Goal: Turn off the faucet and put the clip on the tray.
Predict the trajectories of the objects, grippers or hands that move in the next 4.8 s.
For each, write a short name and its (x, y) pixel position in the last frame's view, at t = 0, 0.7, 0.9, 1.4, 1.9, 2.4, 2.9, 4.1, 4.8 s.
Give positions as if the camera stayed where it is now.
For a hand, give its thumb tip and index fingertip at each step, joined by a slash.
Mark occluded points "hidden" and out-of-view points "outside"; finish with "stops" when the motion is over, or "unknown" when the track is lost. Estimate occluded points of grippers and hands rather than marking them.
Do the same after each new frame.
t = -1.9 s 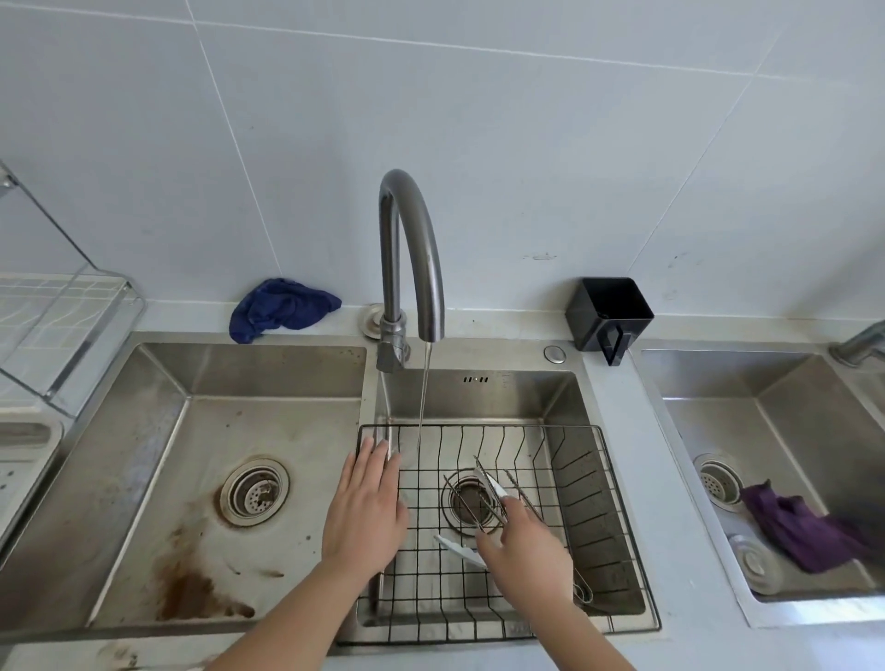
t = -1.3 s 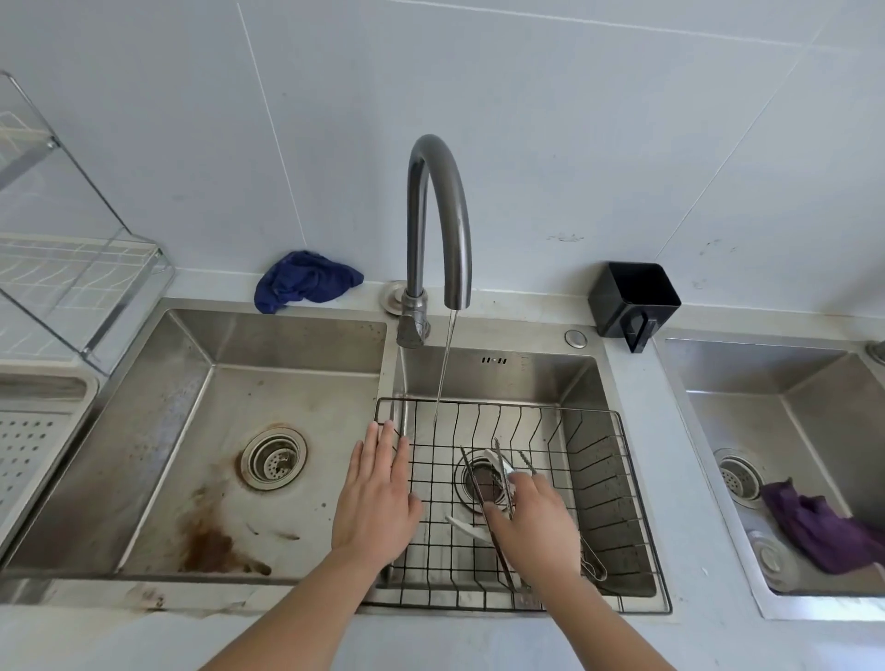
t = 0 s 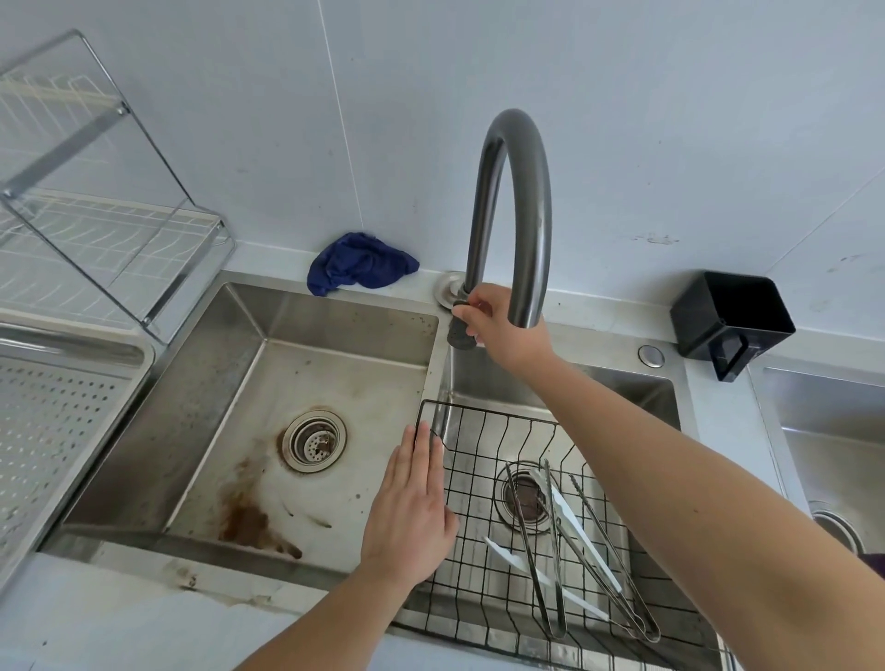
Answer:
metal tongs: (541, 551) (541, 551) (537, 550) (533, 537) (486, 501) (269, 519) outside outside outside
metal tongs: (606, 560) (606, 560) (600, 561) (597, 553) (572, 508) (413, 496) (138, 514) outside outside
left hand: (446, 505)/(430, 437) (462, 512)/(460, 477) (536, 517)/(511, 512) (515, 521)/(514, 544) (462, 480)/(464, 514) (232, 488)/(235, 532) outside outside outside
right hand: (463, 311)/(472, 322) (597, 506)/(594, 503) (612, 557)/(615, 543) (639, 580)/(625, 573) (613, 523)/(601, 529) (459, 499)/(456, 514) (166, 521)/(178, 525) outside outside

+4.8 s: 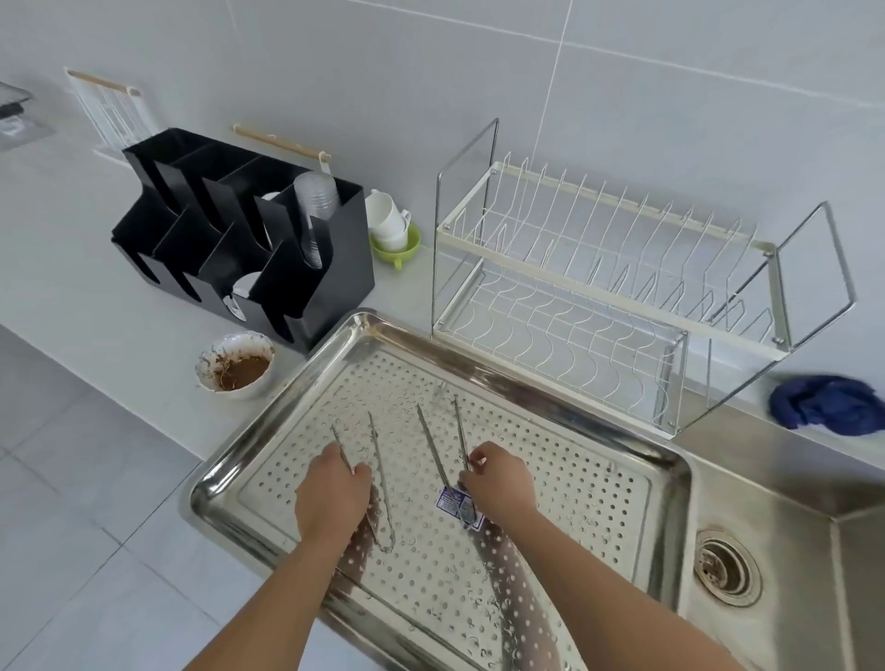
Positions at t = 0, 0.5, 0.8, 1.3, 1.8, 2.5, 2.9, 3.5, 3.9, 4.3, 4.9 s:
left hand: (358, 461)/(342, 457) (449, 471)/(437, 431) (520, 507)/(514, 457) (751, 639)/(738, 582) outside outside outside outside outside outside outside/(782, 657)
right hand: (470, 473)/(471, 458) (516, 491)/(518, 475) (578, 530)/(581, 509) outside/(812, 646) outside outside outside outside outside outside outside

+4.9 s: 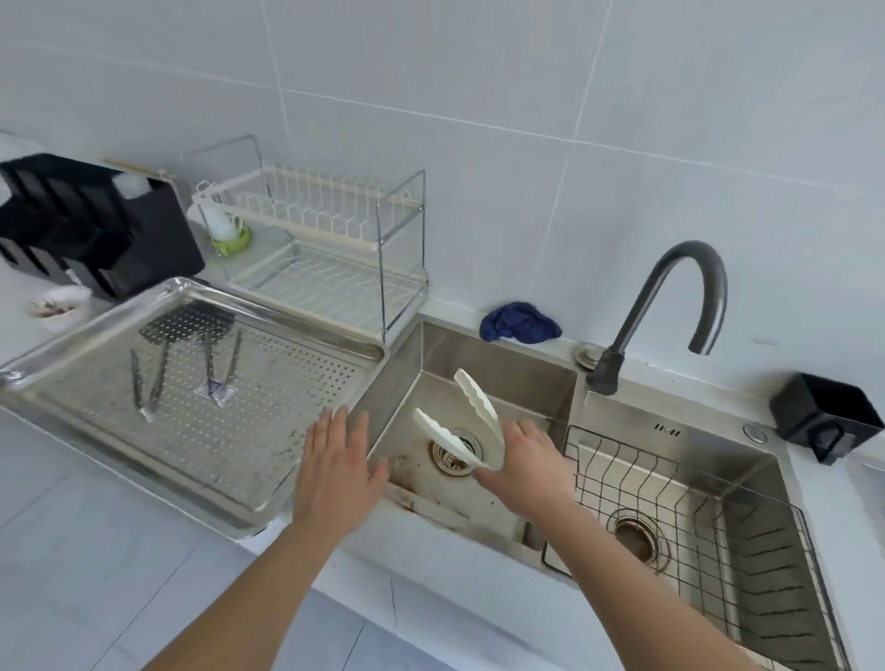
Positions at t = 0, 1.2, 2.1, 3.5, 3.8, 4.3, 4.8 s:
metal tongs: (221, 367) (221, 367) (219, 360) (193, 390) stops
white-tipped tongs: (473, 429) (270, 370) (283, 385) stops
left hand: (373, 457)/(351, 414) (140, 388)/(128, 366) (172, 375)/(146, 346) (160, 361)/(173, 329) stops
right hand: (466, 462)/(489, 429) (250, 383)/(289, 363) (204, 373)/(222, 366) (174, 377)/(211, 380) stops

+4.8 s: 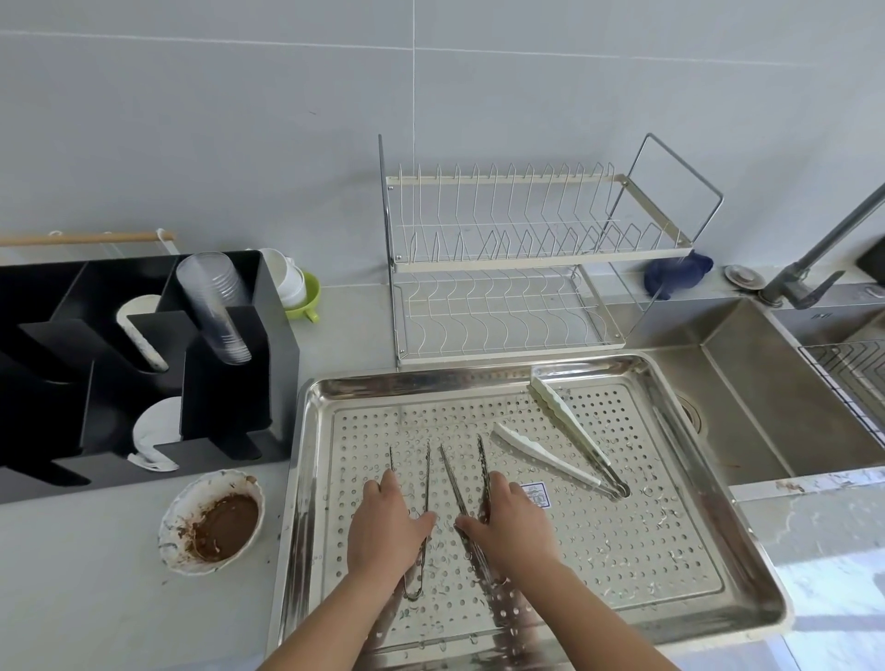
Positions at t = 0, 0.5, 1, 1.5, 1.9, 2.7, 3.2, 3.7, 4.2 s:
white-tipped tongs: (567, 447) (567, 447) (567, 447) (567, 447) (563, 445) (554, 479) (548, 487) stops
left hand: (434, 504)/(384, 463) (432, 500)/(379, 465) (427, 501)/(381, 468) (403, 486)/(382, 463) (412, 495)/(397, 458) (377, 494)/(365, 469) stops
right hand: (456, 511)/(491, 481) (459, 515)/(492, 487) (461, 513)/(490, 489) (486, 494)/(499, 486) (575, 473)/(595, 439) (548, 513)/(586, 480) (536, 525)/(583, 486) (531, 526)/(584, 484) (524, 525)/(583, 482)

